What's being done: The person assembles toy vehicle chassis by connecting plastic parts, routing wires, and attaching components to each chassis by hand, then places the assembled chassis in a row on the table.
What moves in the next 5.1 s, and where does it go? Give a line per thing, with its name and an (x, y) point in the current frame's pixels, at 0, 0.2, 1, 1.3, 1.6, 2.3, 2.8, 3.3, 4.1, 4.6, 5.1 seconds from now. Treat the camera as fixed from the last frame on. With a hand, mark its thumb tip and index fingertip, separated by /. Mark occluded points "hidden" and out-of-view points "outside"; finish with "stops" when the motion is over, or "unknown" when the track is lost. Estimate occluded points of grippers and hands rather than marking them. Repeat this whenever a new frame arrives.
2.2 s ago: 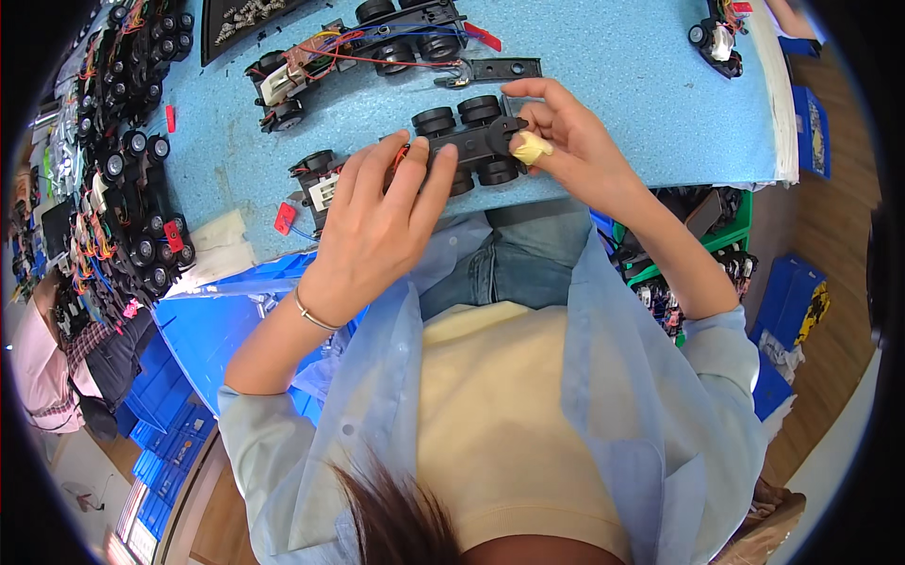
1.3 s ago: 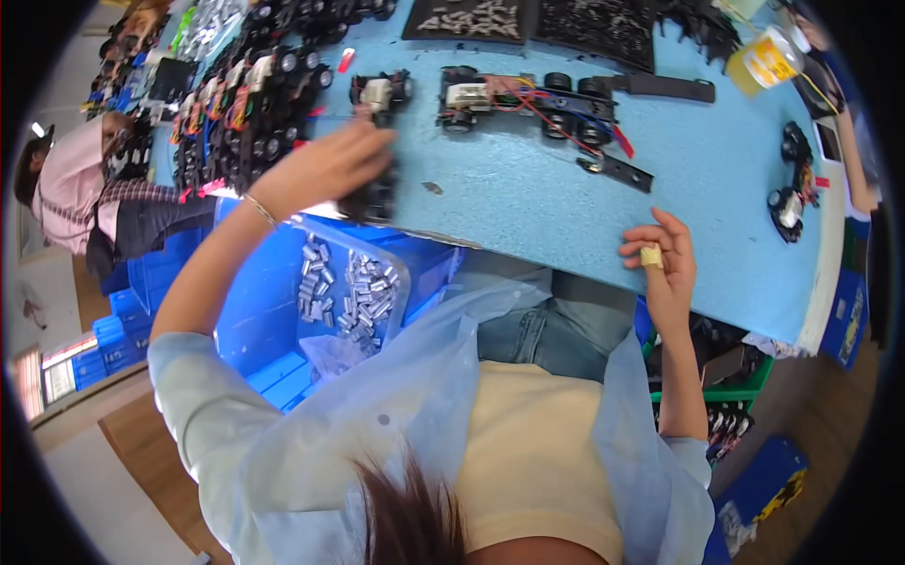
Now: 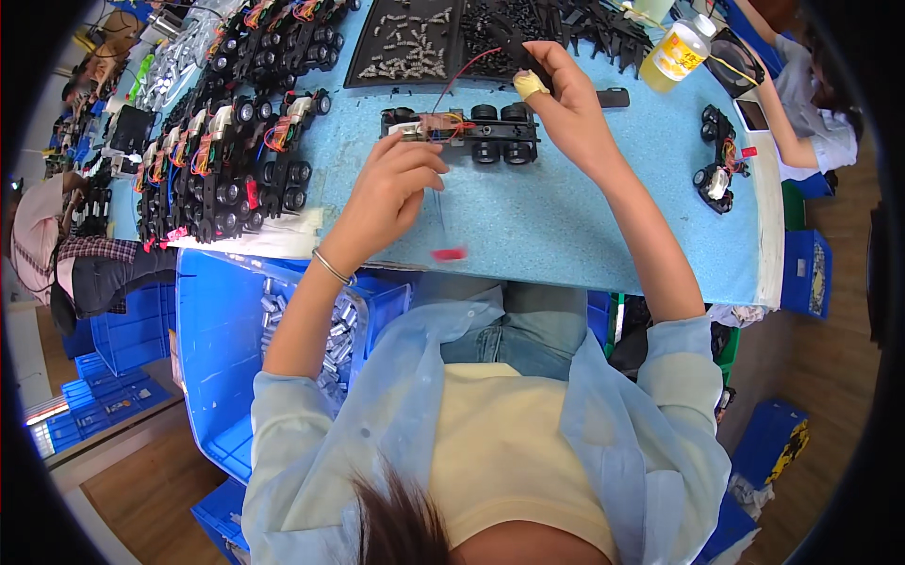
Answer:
black six-wheel toy truck chassis: (461, 133) (461, 134) (451, 204) (451, 204) (471, 200) (477, 204) (477, 204) (477, 204) (477, 204) (477, 204) (486, 204)
long black plastic cover plate: (518, 54) (512, 57) (489, 95) (485, 109) (482, 121) (535, 135) (544, 142) (541, 141) (568, 152) (555, 165) (517, 165)
left hand: (422, 183)/(436, 169) (435, 148)/(430, 104) (477, 125)/(487, 128) (449, 108)/(461, 117) (434, 121)/(441, 132) (525, 140)/(513, 142) (535, 151)/(515, 160) (537, 151)/(513, 159) (556, 167)/(542, 169) (518, 172)/(509, 176) (479, 161)/(484, 176)
right hand: (517, 80)/(509, 54) (510, 79)/(502, 50) (503, 135)/(494, 126) (486, 115)/(478, 118) (495, 138)/(494, 134) (555, 136)/(537, 115) (553, 144)/(541, 132) (553, 146)/(540, 130) (577, 165)/(563, 133) (584, 176)/(571, 147) (557, 181)/(546, 142)

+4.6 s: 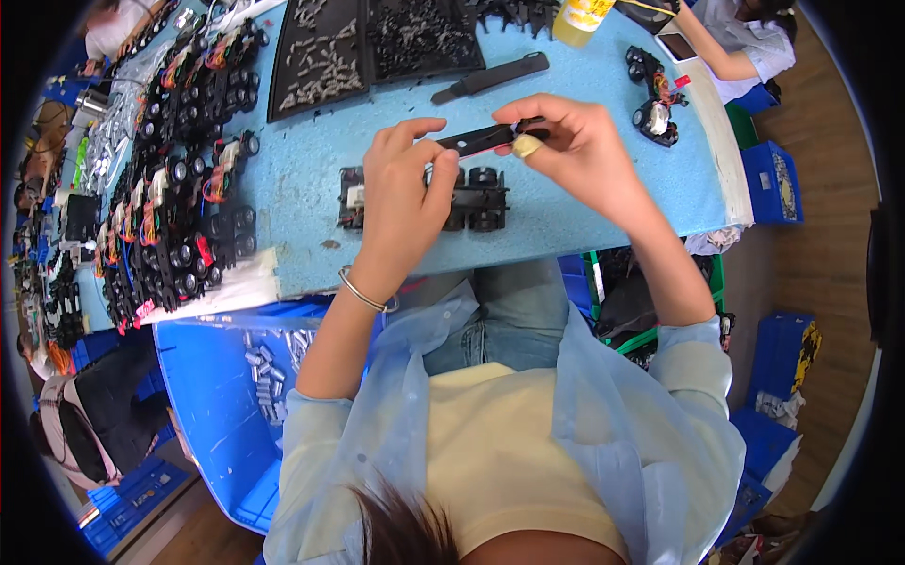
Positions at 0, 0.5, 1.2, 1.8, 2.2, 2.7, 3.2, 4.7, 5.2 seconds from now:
black six-wheel toy truck chassis: (423, 199) (429, 198) (405, 204) (413, 204) (415, 174) (403, 180) (400, 184) (416, 176) (412, 176)
long black plastic cover plate: (484, 138) (446, 149) (449, 160) (460, 210) stops
small black plastic lever: hidden hidden hidden hidden (523, 14) (445, 158) (435, 172) (464, 161) hidden
left hand: (453, 158)/(445, 164) (411, 157)/(421, 171) (430, 167)/(426, 165) (423, 241)/(424, 232) (436, 202)/(434, 200) (423, 210)/(418, 206) (423, 220)/(422, 210) (430, 216)/(428, 209) (430, 207)/(424, 203)
right hand: (519, 144)/(498, 119) (494, 156)/(472, 121) (497, 178)/(471, 148) (531, 15)/(540, 8) (523, 29)/(537, 27) (447, 148)/(468, 144) (445, 165)/(472, 158) (428, 57)/(421, 53) (462, 151)/(453, 141)

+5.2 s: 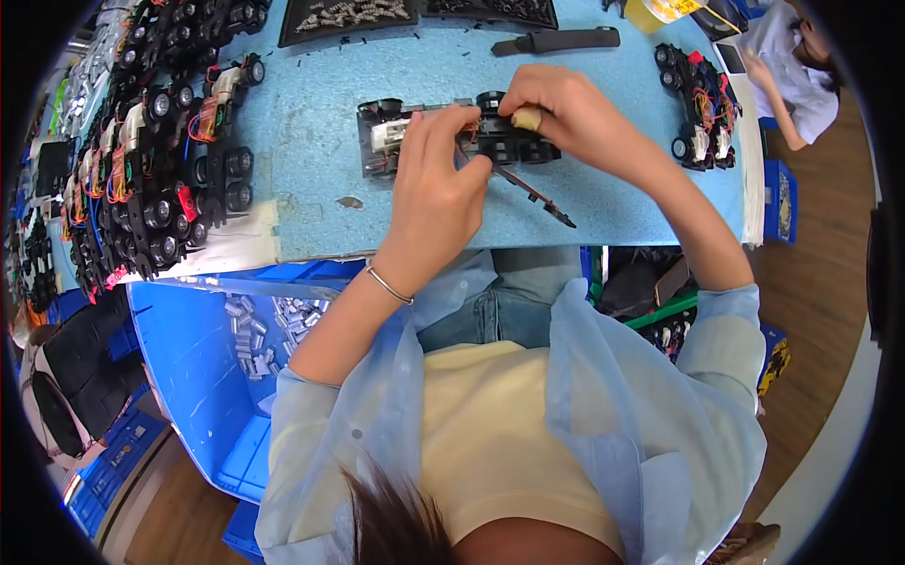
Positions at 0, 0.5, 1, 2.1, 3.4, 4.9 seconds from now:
black six-wheel toy truck chassis: (458, 136) (453, 140) (458, 139) (457, 133) (489, 171) (263, 182)
long black plastic cover plate: (536, 196) (536, 196) (536, 196) (497, 128) (537, 167) (282, 242)
left hand: (476, 177)/(472, 172) (471, 177)/(467, 175) (473, 173)/(471, 168) (456, 134)/(451, 141) (479, 207)/(508, 168) (223, 197)/(172, 136)
right hand: (520, 118)/(512, 105) (505, 125)/(499, 115) (509, 130)/(496, 106) (534, 143)/(510, 122) (589, 172)/(578, 145) (289, 166)/(267, 106)

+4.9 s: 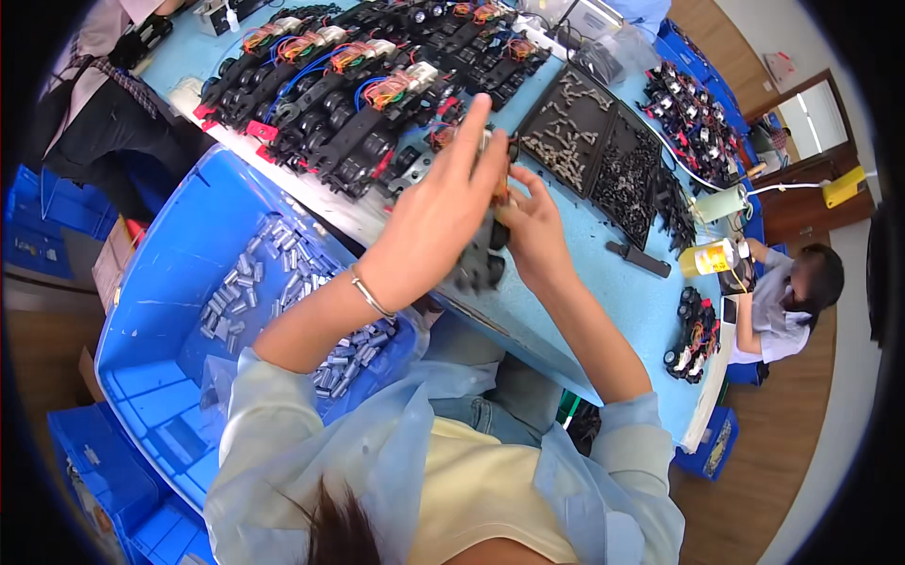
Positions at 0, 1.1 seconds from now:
black six-wheel toy truck chassis: (478, 212) (419, 168)
long black plastic cover plate: (474, 257) (384, 196)
left hand: (468, 195)/(500, 135) (365, 159)/(364, 114)
right hand: (487, 217)/(494, 168) (431, 173)/(450, 163)

